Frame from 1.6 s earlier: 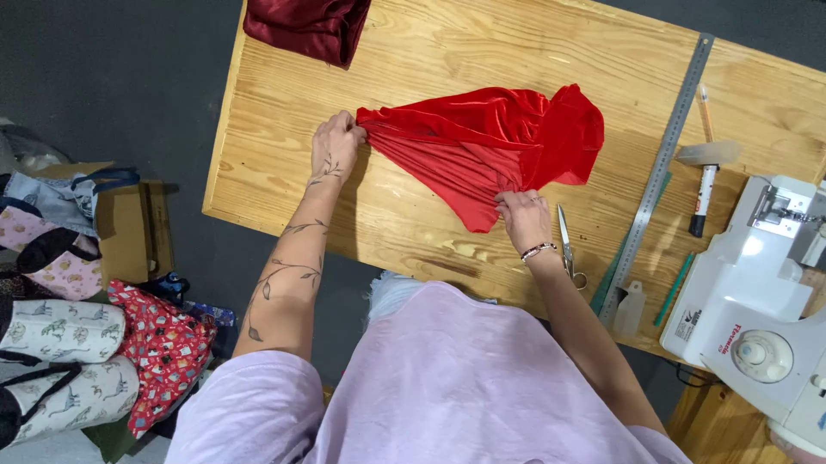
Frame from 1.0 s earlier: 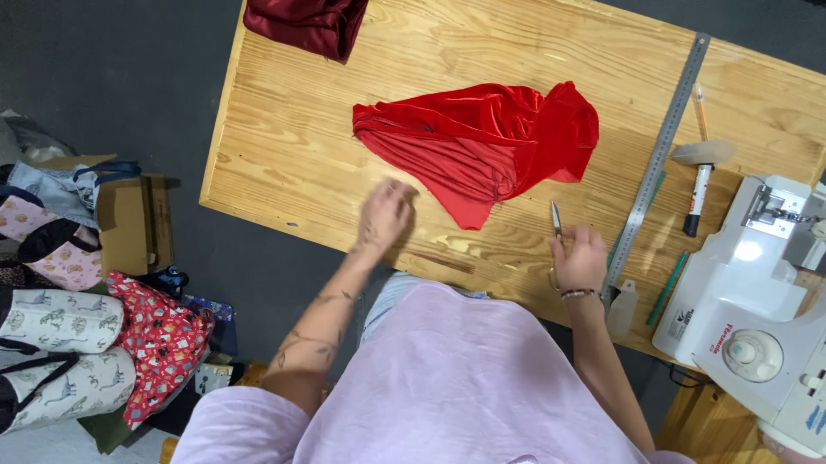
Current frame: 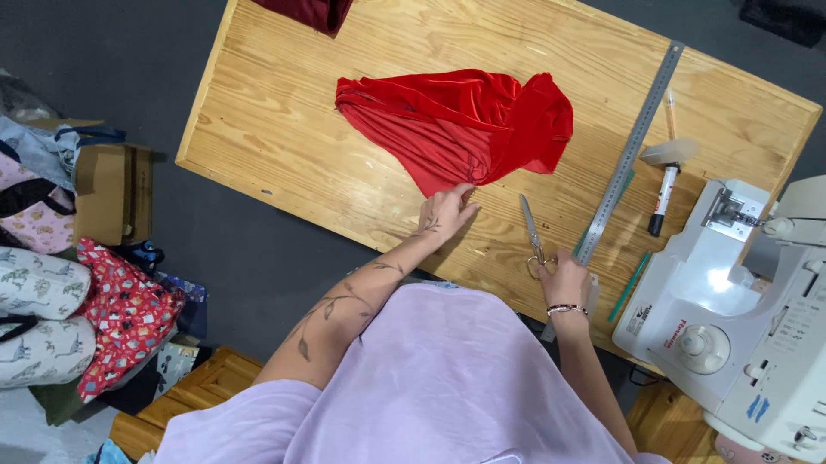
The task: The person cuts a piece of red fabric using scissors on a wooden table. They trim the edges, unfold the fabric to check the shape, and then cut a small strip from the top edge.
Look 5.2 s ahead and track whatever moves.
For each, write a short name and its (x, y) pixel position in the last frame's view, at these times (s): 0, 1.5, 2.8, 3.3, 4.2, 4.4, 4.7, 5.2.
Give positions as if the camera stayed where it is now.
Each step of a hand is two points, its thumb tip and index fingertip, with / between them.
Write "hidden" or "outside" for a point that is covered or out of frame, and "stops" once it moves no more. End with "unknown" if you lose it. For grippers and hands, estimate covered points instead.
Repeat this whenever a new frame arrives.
metal scissors: (534, 241) (541, 243) (497, 206) (497, 201) (481, 196) (481, 198) (476, 196) (473, 195)
left hand: (474, 206)/(473, 190) (493, 260)/(492, 255) (454, 243)/(452, 215) stops
right hand: (539, 270)/(550, 260) (541, 265)/(542, 268) (506, 231)/(538, 235) (507, 230)/(536, 229) (498, 226)/(527, 224) (499, 226)/(528, 223) (497, 224)/(525, 221) (494, 223)/(522, 220)

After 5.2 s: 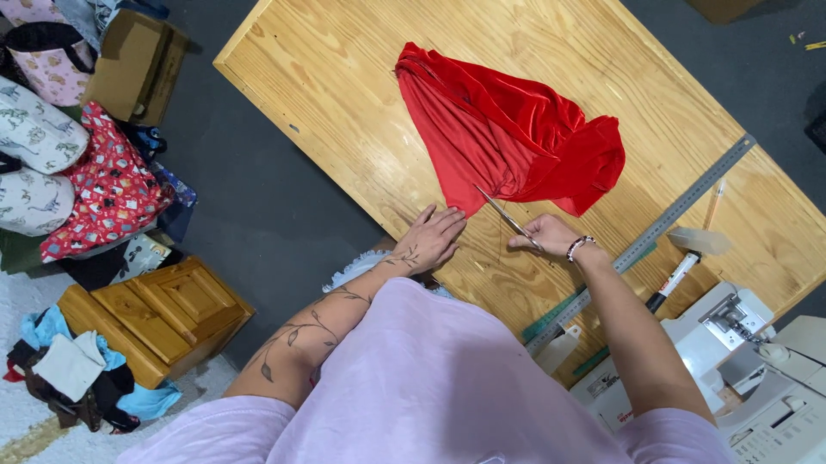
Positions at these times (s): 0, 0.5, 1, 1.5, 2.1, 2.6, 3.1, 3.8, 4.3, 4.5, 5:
metal scissors: (507, 218) (504, 214) (499, 212) (491, 205) (486, 201) (479, 194) (475, 189) (465, 182) (460, 177) (454, 173) (450, 169)
right hand: (506, 245)/(534, 253) (500, 242)/(527, 250) (495, 238)/(519, 247) (487, 234)/(513, 242) (480, 228)/(503, 238) (475, 221)/(496, 230) (467, 214)/(490, 223) (466, 209)/(483, 216) (455, 201)/(476, 212) (452, 200)/(469, 210) (444, 194)/(466, 206)

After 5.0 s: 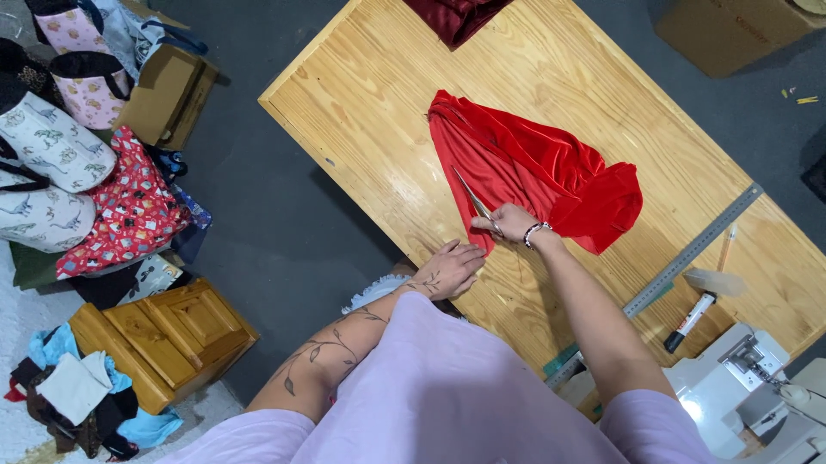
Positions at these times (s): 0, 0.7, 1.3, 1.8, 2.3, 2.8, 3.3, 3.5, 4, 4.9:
metal scissors: (479, 204) (471, 197) (468, 192) (465, 189) (461, 182) (457, 176) (454, 173) (451, 168) (450, 166) (446, 159)
right hand: (472, 227)/(493, 239) (464, 216)/(485, 230) (455, 212)/(476, 226) (453, 210)/(475, 224) (454, 204)/(472, 218) (447, 196)/(472, 212) (442, 194)/(467, 210) (440, 187)/(463, 203) (437, 183)/(461, 201) (434, 180)/(458, 195)

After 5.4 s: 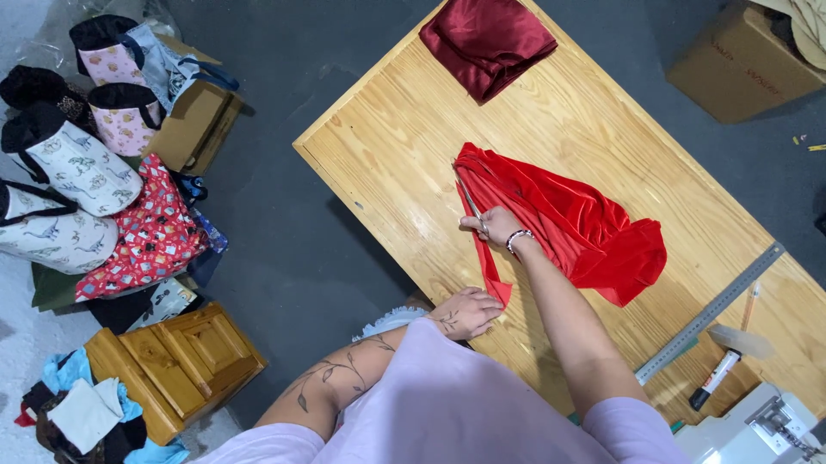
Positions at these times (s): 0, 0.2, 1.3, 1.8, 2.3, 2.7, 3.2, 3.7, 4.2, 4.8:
red velvet garment: (559, 219) (559, 219) (559, 219) (559, 219) (559, 219) (555, 226) (577, 240) (581, 268) (550, 270) (547, 217)
metal scissors: (472, 208) (471, 206) (585, 349) (620, 365) (633, 370) stops
tapered red fabric strip: hidden hidden (429, 129) (446, 144) (453, 147) stops
left hand: (492, 326)/(500, 313) (492, 325)/(500, 313) (405, 98)/(401, 99) (417, 153)/(416, 148) (491, 163)/(499, 162) (496, 193)/(501, 181) (559, 236)/(548, 210) (546, 238)/(547, 219) (474, 187)/(484, 171) (718, 93)/(685, 102)
right hand: (458, 222)/(480, 236) (457, 222)/(480, 238) (555, 341)/(554, 367) (594, 377)/(595, 380) (586, 290)/(607, 288) (593, 273)/(601, 274) (616, 262)/(618, 259) (730, 291)/(724, 286) (698, 324)/(690, 320) (581, 337)/(568, 321)

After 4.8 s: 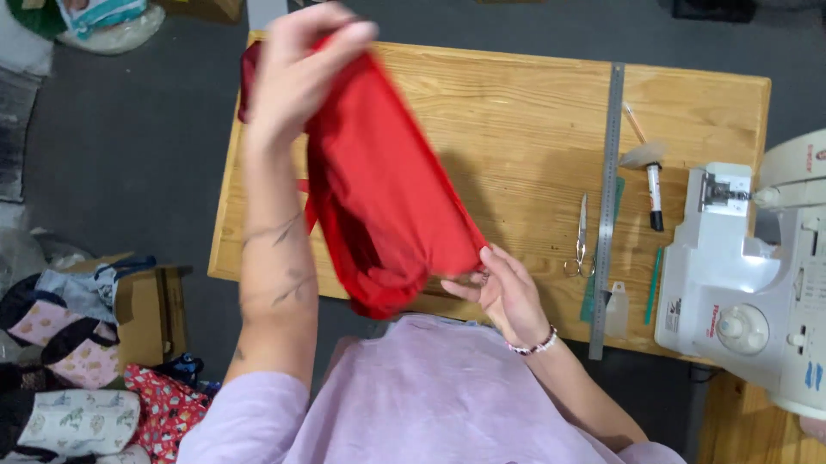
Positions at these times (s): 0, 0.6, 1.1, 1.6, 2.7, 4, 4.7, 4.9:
red velvet garment: (385, 187) (424, 187) (413, 194) (407, 201) (407, 209) stops
left hand: (372, 27)/(366, 46) (497, 183)/(502, 168) (452, 260)/(445, 249) (438, 267)/(419, 254) (491, 276)/(500, 258) (461, 275)/(442, 209) (429, 292)/(420, 260) (429, 293)/(411, 261)
right hand: (481, 252)/(465, 248) (488, 266)/(483, 266) (511, 197)/(506, 179) (521, 203)/(524, 196) (511, 242)/(503, 229) (500, 232)/(496, 216) (486, 249)/(494, 216) (484, 250)/(494, 215)

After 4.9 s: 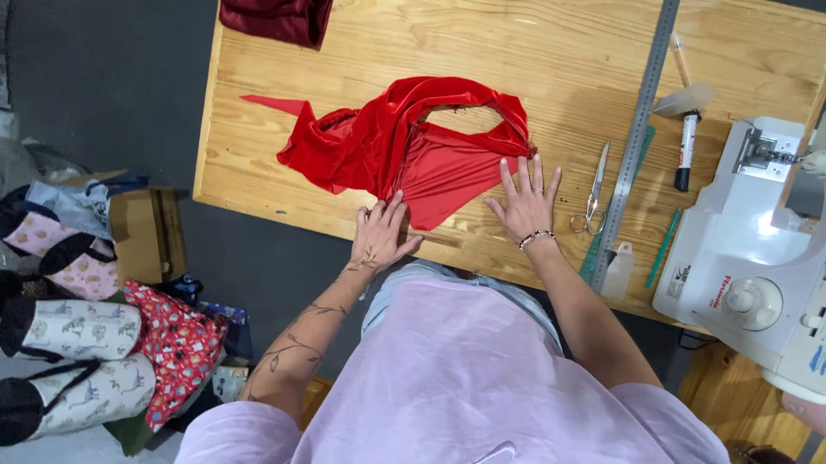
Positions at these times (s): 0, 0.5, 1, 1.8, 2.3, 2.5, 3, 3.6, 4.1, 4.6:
tapered red fabric strip: (290, 107) (290, 107) (290, 107) (278, 152) (407, 214) (432, 208) (453, 211) stops
left hand: (421, 240)/(406, 204) (424, 255)/(418, 225) (374, 229)/(378, 222) (269, 139)/(264, 145) (369, 224)/(365, 200) (395, 198)/(383, 184) (416, 225)/(417, 206) (430, 229)/(421, 209) (434, 226)/(422, 208) (408, 226)/(395, 211)
right hand: (485, 199)/(501, 161) (484, 210)/(495, 172) (469, 216)/(485, 189) (356, 192)/(331, 189) (455, 201)/(463, 173) (485, 204)/(491, 185) (508, 186)/(521, 167) (499, 165)/(500, 151) stops

